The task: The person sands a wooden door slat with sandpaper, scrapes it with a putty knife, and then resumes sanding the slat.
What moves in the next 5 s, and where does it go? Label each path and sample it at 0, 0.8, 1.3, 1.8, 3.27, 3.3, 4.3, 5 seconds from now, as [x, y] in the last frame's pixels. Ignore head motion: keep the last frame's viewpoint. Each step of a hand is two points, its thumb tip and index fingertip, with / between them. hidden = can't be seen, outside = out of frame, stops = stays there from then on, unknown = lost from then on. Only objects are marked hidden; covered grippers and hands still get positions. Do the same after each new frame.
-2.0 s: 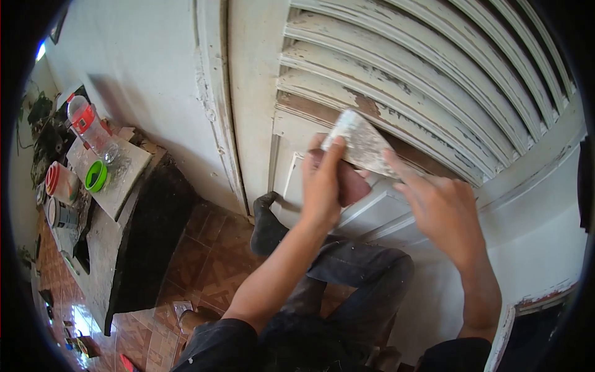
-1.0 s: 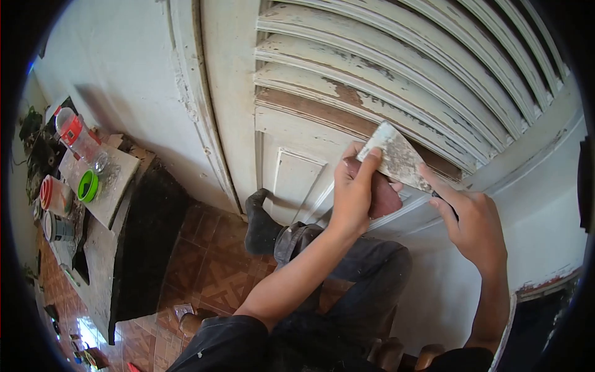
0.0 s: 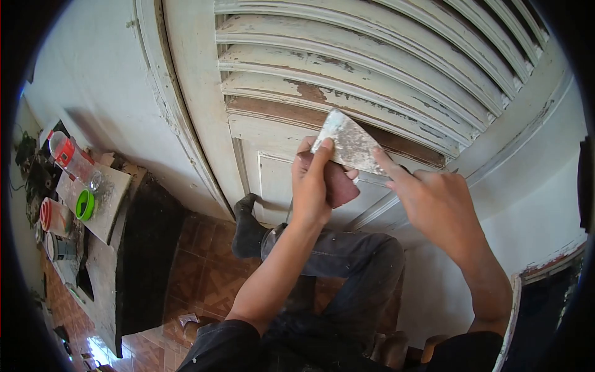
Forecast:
metal putty knife with black handle: [363, 153] [367, 155] [338, 148] [339, 146] [346, 150] [340, 149] [344, 145] [337, 142]
folded reddish-brown sandpaper: [337, 183] [339, 183] [312, 178] [317, 177] [335, 172] [330, 170] [333, 168] [327, 166]
left hand: [326, 137]/[328, 139] [334, 139]/[339, 139] [303, 132]/[306, 133] [304, 133]/[310, 132] [313, 131]/[309, 125] [310, 130]/[303, 124] [315, 125]/[312, 123] [310, 126]/[302, 114]
right hand: [397, 187]/[382, 151] [393, 190]/[380, 156] [370, 185]/[354, 148] [374, 182]/[358, 141] [372, 179]/[357, 140] [369, 177]/[354, 138] [370, 174]/[356, 136] [360, 168]/[346, 132]

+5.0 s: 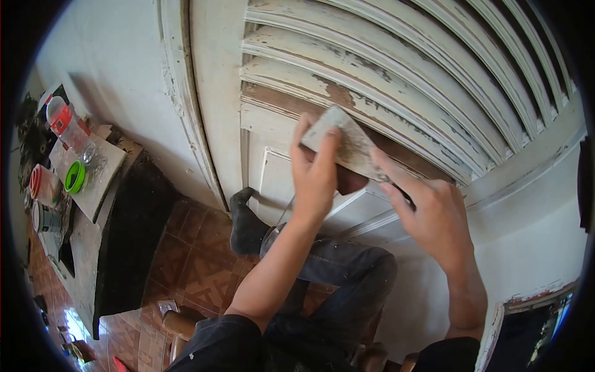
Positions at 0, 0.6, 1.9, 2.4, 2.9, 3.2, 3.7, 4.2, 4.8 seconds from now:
metal putty knife with black handle: [361, 153] [371, 157] [354, 152] [343, 158] [278, 281] [297, 266] [318, 263] [315, 262] [321, 264]
folded reddish-brown sandpaper: [344, 177] [352, 179] [343, 174] [324, 176] [286, 292] [276, 261] [264, 221] stops
left hand: [334, 131]/[325, 116] [337, 130]/[334, 125] [322, 128]/[322, 120] [312, 130]/[309, 121] [273, 254]/[282, 262] [279, 241]/[293, 252] [268, 224]/[265, 215] [265, 225]/[262, 216] [268, 229]/[266, 218]
right hand: [382, 185]/[375, 146] [401, 188]/[390, 152] [373, 181]/[366, 143] [363, 194]/[355, 149] [310, 316]/[327, 262] [261, 311]/[251, 282] [354, 247]/[321, 234] [355, 241]/[325, 236] [356, 245]/[327, 241]

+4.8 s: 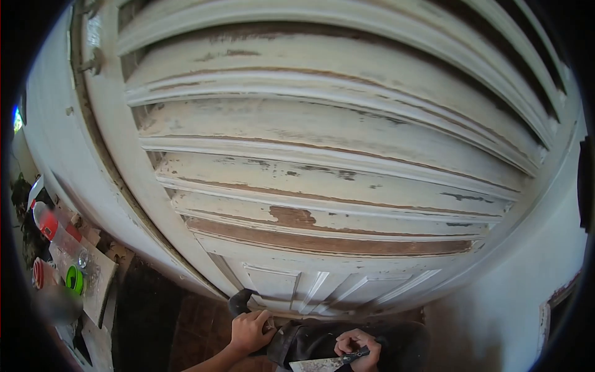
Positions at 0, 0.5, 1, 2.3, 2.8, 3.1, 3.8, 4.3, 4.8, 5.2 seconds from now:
metal putty knife with black handle: [333, 363] outside outside outside outside outside [488, 285] [491, 273] [493, 271] [488, 268]
folded reddish-brown sandpaper: [269, 325] [261, 318] [344, 288] hidden hidden outside [448, 278] [455, 275] [462, 276] [454, 273]
left hand: [273, 329]/[268, 319] [264, 311]/[245, 272] [339, 283]/[306, 228] outside/[317, 344] outside/[335, 370] outside [471, 275]/[462, 266] [479, 256]/[471, 270] [483, 257]/[476, 273] [476, 255]/[473, 265]
right hand: [367, 336]/[335, 337] [377, 359]/[336, 360] outside outside outside/[333, 360] [413, 371]/[392, 366] [470, 294]/[489, 263] [472, 284]/[484, 253] [477, 287]/[489, 254] [481, 282]/[492, 249]

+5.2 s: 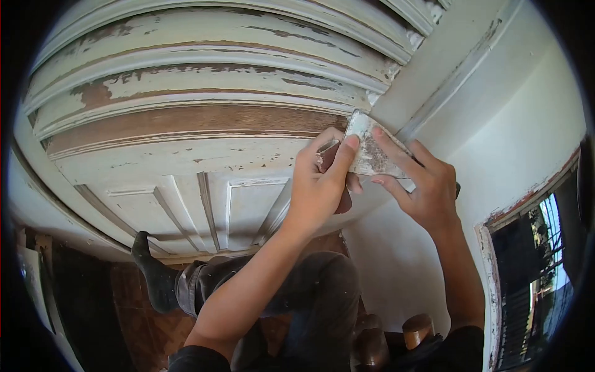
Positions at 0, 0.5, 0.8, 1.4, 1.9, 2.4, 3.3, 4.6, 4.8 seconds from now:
metal putty knife with black handle: [383, 156] [385, 159] [384, 157] [369, 154] [346, 154] [292, 149] [315, 156] [319, 162] [241, 152]
folded reddish-brown sandpaper: [331, 163] [342, 154] [338, 155] [317, 160] [291, 162] [229, 166] [252, 158] [262, 157] [178, 171]
left hand: [357, 136]/[360, 153] [360, 135]/[362, 154] [359, 132]/[357, 155] [330, 129]/[333, 152] [314, 134]/[319, 157] [247, 128]/[257, 149] [276, 133]/[280, 155] [285, 131]/[292, 155] [198, 132]/[208, 160]
right hand: [379, 178]/[382, 129] [378, 179]/[377, 130] [379, 178]/[375, 129] [363, 178]/[353, 127] [344, 175]/[335, 118] [290, 177]/[275, 116] [305, 180]/[298, 123] [299, 181]/[289, 113] [251, 185]/[230, 118]

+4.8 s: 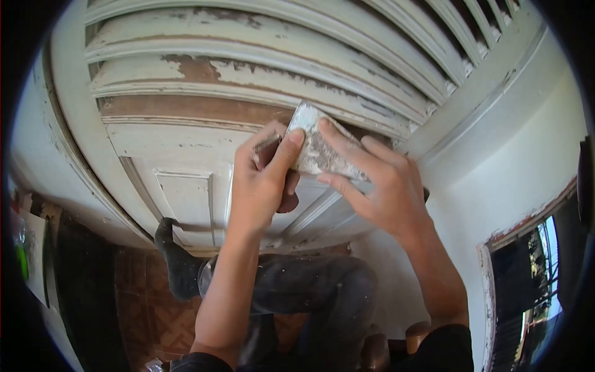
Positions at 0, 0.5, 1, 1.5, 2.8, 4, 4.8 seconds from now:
metal putty knife with black handle: [333, 154] [336, 154] [365, 163] [370, 161] [152, 349] outside outside
folded reddish-brown sandpaper: [273, 160] [268, 162] [303, 160] [312, 157] hidden [150, 367] [263, 313]
left hand: [301, 131]/[302, 156] [297, 127]/[300, 155] [330, 136]/[330, 162] [339, 133]/[340, 158] [116, 334]/[120, 327] outside/[147, 347] [275, 338]/[270, 312]
right hand: [329, 182]/[328, 127] [328, 178]/[324, 119] [351, 184]/[352, 127] [354, 186]/[357, 128] [247, 302]/[227, 252] [251, 284]/[249, 242] [280, 317]/[276, 300]

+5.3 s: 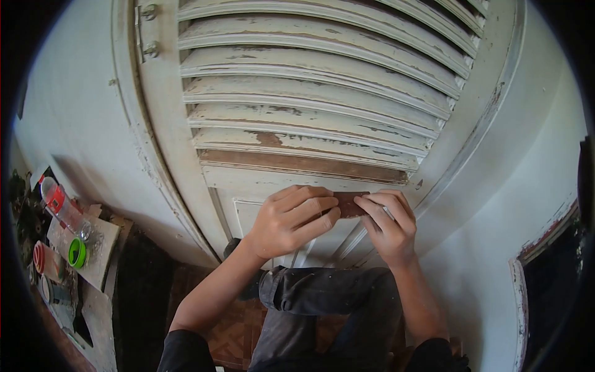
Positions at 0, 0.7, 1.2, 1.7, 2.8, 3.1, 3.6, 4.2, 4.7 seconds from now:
folded reddish-brown sandpaper: [348, 204] [342, 165] [339, 167] [390, 172] [217, 154] [267, 157] [408, 174] [334, 165] [194, 153]
left hand: [325, 226]/[333, 209] [316, 180]/[325, 165] [306, 176]/[322, 157] [365, 178]/[373, 166] [196, 157]/[204, 144] [241, 158]/[251, 147] [387, 179]/[394, 170] [305, 172]/[315, 157] [183, 158]/[191, 145]
right hand: [362, 215]/[358, 198] [359, 176]/[355, 160] [361, 175]/[358, 159] [408, 179]/[403, 168] [243, 158]/[246, 161] [295, 163]/[295, 163] [420, 180]/[419, 172] [354, 169]/[350, 161] [215, 159]/[221, 159]

